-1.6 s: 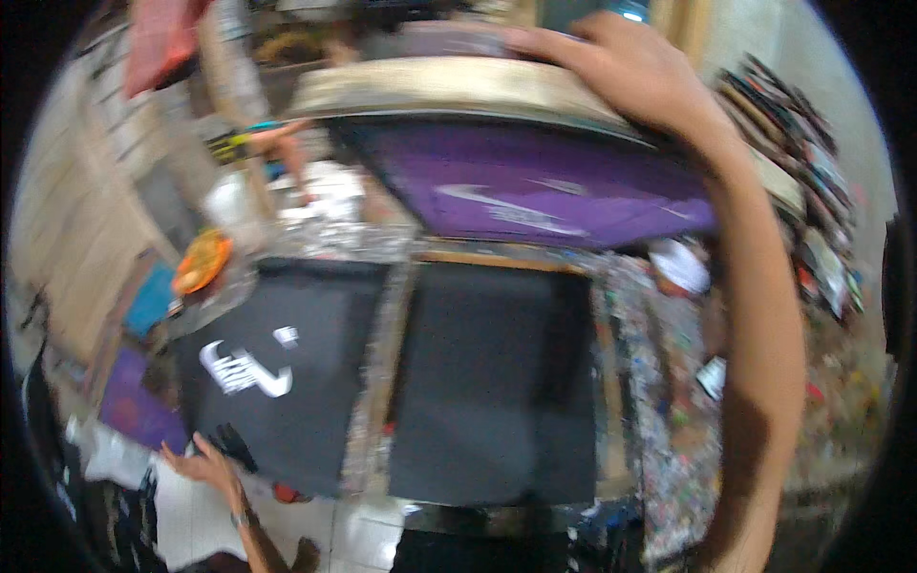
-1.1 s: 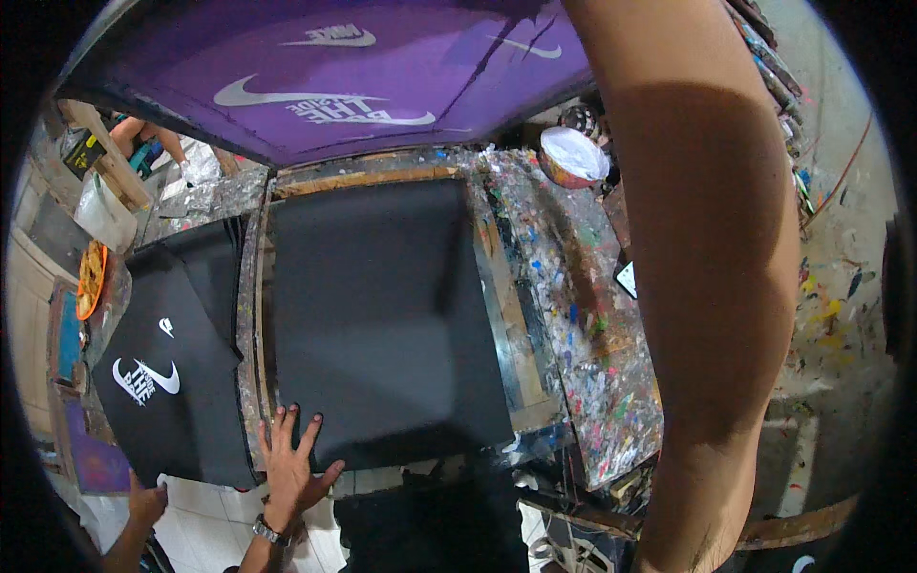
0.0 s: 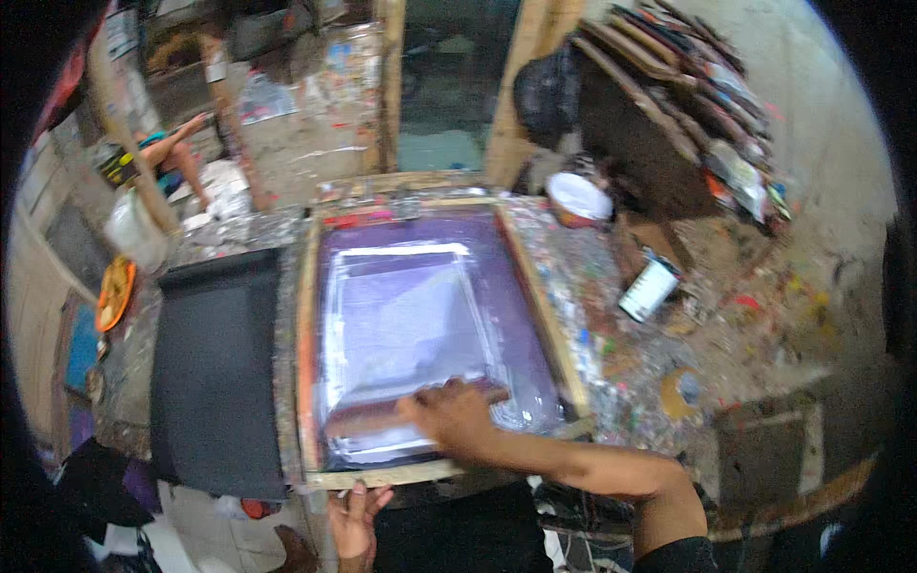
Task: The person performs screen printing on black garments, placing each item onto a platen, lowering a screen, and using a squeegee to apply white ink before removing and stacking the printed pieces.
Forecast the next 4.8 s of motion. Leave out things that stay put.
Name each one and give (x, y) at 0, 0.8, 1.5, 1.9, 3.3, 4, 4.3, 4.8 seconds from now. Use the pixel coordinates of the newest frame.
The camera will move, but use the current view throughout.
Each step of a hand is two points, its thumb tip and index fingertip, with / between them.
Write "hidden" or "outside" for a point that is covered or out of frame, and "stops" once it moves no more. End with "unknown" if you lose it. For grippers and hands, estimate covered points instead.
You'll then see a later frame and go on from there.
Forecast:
wooden screen printing frame with purple mesh: (423, 341) (430, 340) (351, 184) (402, 116) (412, 130) (441, 336) (427, 329) (418, 341)
wooden squeegee: (415, 411) (438, 454) (332, 89) hidden hidden (439, 426) (432, 374) (417, 305)
black fabric piece: (447, 472) (447, 472) (447, 472) (419, 335) (185, 375) stops
left hand: (355, 482)/(347, 470) (370, 494)/(367, 486) (331, 264)/(311, 250) (338, 244)/(336, 228) (368, 486)/(350, 444) (365, 482)/(375, 478) (372, 485)/(382, 484) (372, 502)/(384, 501)
right hand: (420, 402)/(411, 388) (431, 450)/(435, 430) (355, 103)/(467, 90) outside/(457, 20) outside/(404, 2) (428, 442)/(427, 421) (433, 378)/(424, 368) (406, 319)/(423, 295)

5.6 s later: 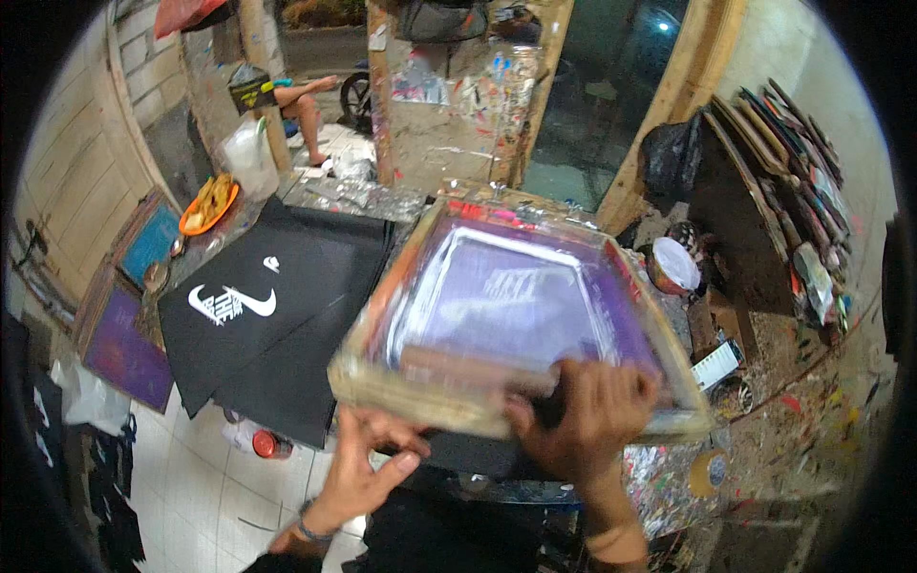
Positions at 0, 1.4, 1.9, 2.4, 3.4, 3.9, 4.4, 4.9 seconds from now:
wooden screen printing frame with purple mesh: (509, 308) hidden hidden hidden (557, 124) (551, 131) (544, 116) (551, 113)
wooden squeegee: (516, 378) hidden hidden hidden (570, 0) (565, 4) outside outside
black fabric piece: (473, 453) (466, 377) (464, 375) (466, 373) (459, 351) (232, 301) (217, 298) (217, 298)
left hand: (403, 449)/(371, 403) (374, 365)/(368, 368) (377, 362)/(371, 368) (376, 363)/(370, 368) (420, 322)/(403, 291) (192, 355)/(173, 351) (333, 344)/(312, 332) (342, 320)/(327, 311)

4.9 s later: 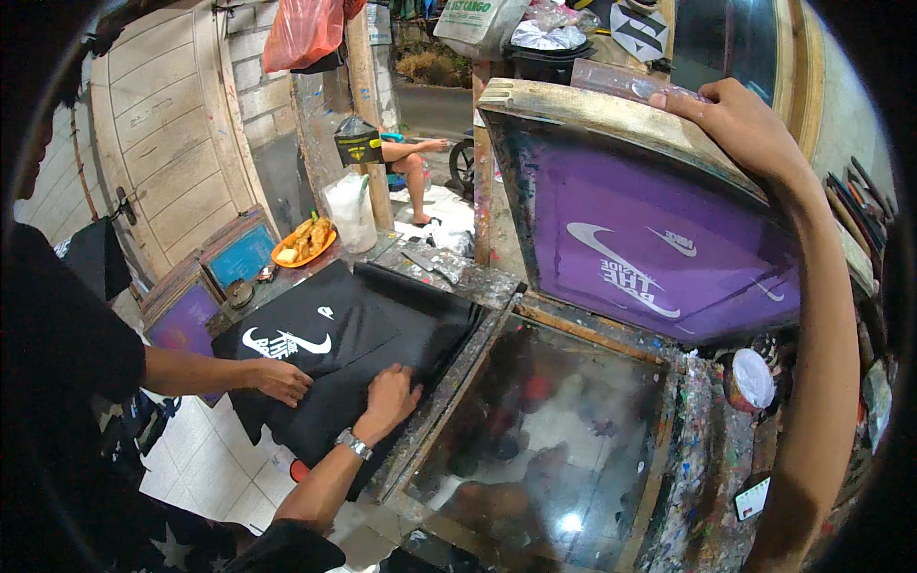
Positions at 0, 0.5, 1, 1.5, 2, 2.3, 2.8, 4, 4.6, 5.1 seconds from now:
wooden screen printing frame with purple mesh: (652, 229) (650, 231) (646, 229) (640, 235) (645, 240) (642, 242) (634, 231) (574, 444) (564, 441) (558, 445)
wooden squeegee: (645, 86) (641, 87) (630, 89) (614, 91) (616, 89) (617, 88) (618, 86) (526, 525) (567, 425) (559, 466)
black fabric piece: (401, 344) (393, 340) (501, 439) (536, 465) (554, 452) (546, 459) (546, 453) hidden hidden hidden
left hand: (417, 390)/(405, 378) (406, 376)/(396, 364) (548, 454)/(550, 438) (476, 480)/(472, 440) (476, 454)/(482, 415) (475, 473)/(483, 431) (473, 482)/(479, 435) (451, 541)/(450, 524) (443, 553)/(447, 546) (436, 549)/(444, 551)
right hand: (659, 99)/(703, 124) (657, 101)/(703, 127) (655, 101)/(701, 124) (662, 99)/(705, 114) (645, 92)/(678, 95) (645, 85)/(661, 75) (656, 94)/(689, 105) (519, 519)/(531, 508) (557, 427)/(574, 409) (545, 467)/(561, 452)

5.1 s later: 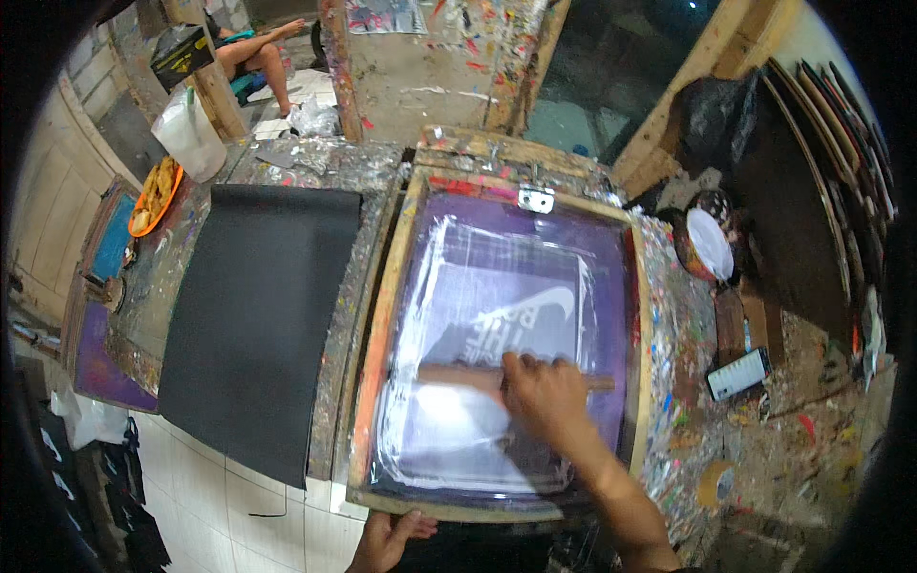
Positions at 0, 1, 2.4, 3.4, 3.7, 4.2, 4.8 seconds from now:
wooden screen printing frame with purple mesh: (504, 341) (541, 125) (590, 85) (517, 346) stops
wooden squeegee: (516, 380) outside hidden (506, 459) (522, 458) (523, 264) (493, 479)
black fabric piece: hidden (488, 350) (225, 347) stops
left hand: (415, 509)/(424, 500) (437, 213)/(440, 186) (456, 498)/(455, 474) (437, 473)/(417, 453) (447, 478)/(454, 470) (479, 273)/(459, 244) (408, 502)/(368, 444)

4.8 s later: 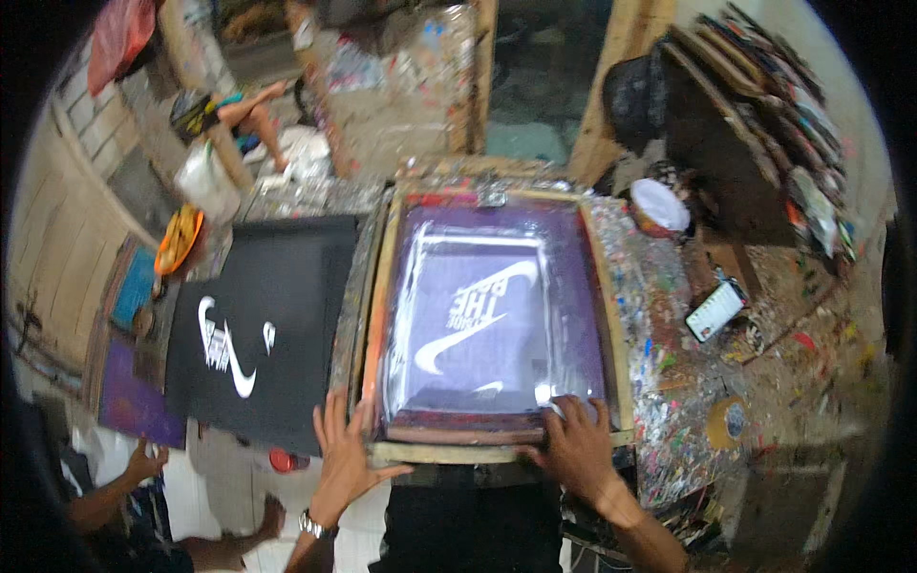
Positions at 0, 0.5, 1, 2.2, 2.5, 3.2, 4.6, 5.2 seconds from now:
wooden screen printing frame with purple mesh: (490, 318) (489, 271) (491, 100) (519, 101) (522, 156) (524, 294) (487, 323) (487, 323)
wooden squeegee: (484, 430) (451, 306) outside hidden hidden (488, 372) (491, 261) (480, 429)
black fabric piece: hidden (454, 423) (484, 324) (219, 332) stops
black fabric piece: hidden hidden hidden (486, 330) (475, 332) (500, 466) hidden hidden
left hand: (412, 463)/(370, 404) (332, 359)/(258, 318) (425, 216)/(426, 201) (418, 449)/(398, 406) (411, 461)/(400, 416) (354, 421)/(334, 386) (455, 273)/(436, 249) (415, 458)/(375, 398)
right hand: (526, 443)/(540, 419) (490, 338)/(572, 316) outside outside unknown

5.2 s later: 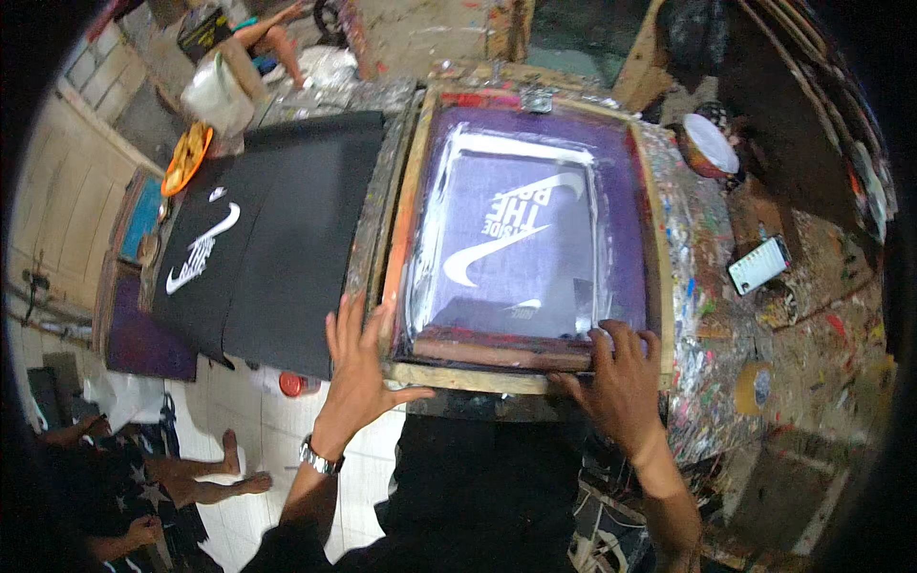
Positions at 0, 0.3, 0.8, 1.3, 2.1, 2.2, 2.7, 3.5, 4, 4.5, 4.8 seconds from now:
wooden screen printing frame with purple mesh: (523, 236) (534, 223) outside outside (552, 4) outside (553, 4) (539, 228) (526, 240) (530, 239) (531, 215)
wooden squeegee: (513, 352) (519, 355) hidden hidden hidden hidden hidden (519, 332) (534, 137) (515, 355) (533, 343)
black fabric piece: hidden hidden (516, 234) (449, 201) (246, 228) stops
black fabric piece: hidden hidden hidden (627, 276) (599, 209) (602, 203) (603, 205) hidden hidden hidden hidden
left hand: (437, 382)/(396, 310) (412, 384)/(329, 296) (455, 111)/(443, 83) (289, 137)/(287, 135) (427, 383)/(417, 331) (431, 384)/(423, 332) (430, 387)/(422, 340) (419, 375)/(406, 357) (416, 396)/(416, 390) (418, 390)/(425, 382) (390, 379)/(416, 387)
right hand: (569, 375)/(590, 346) (517, 382)/(577, 347) unknown

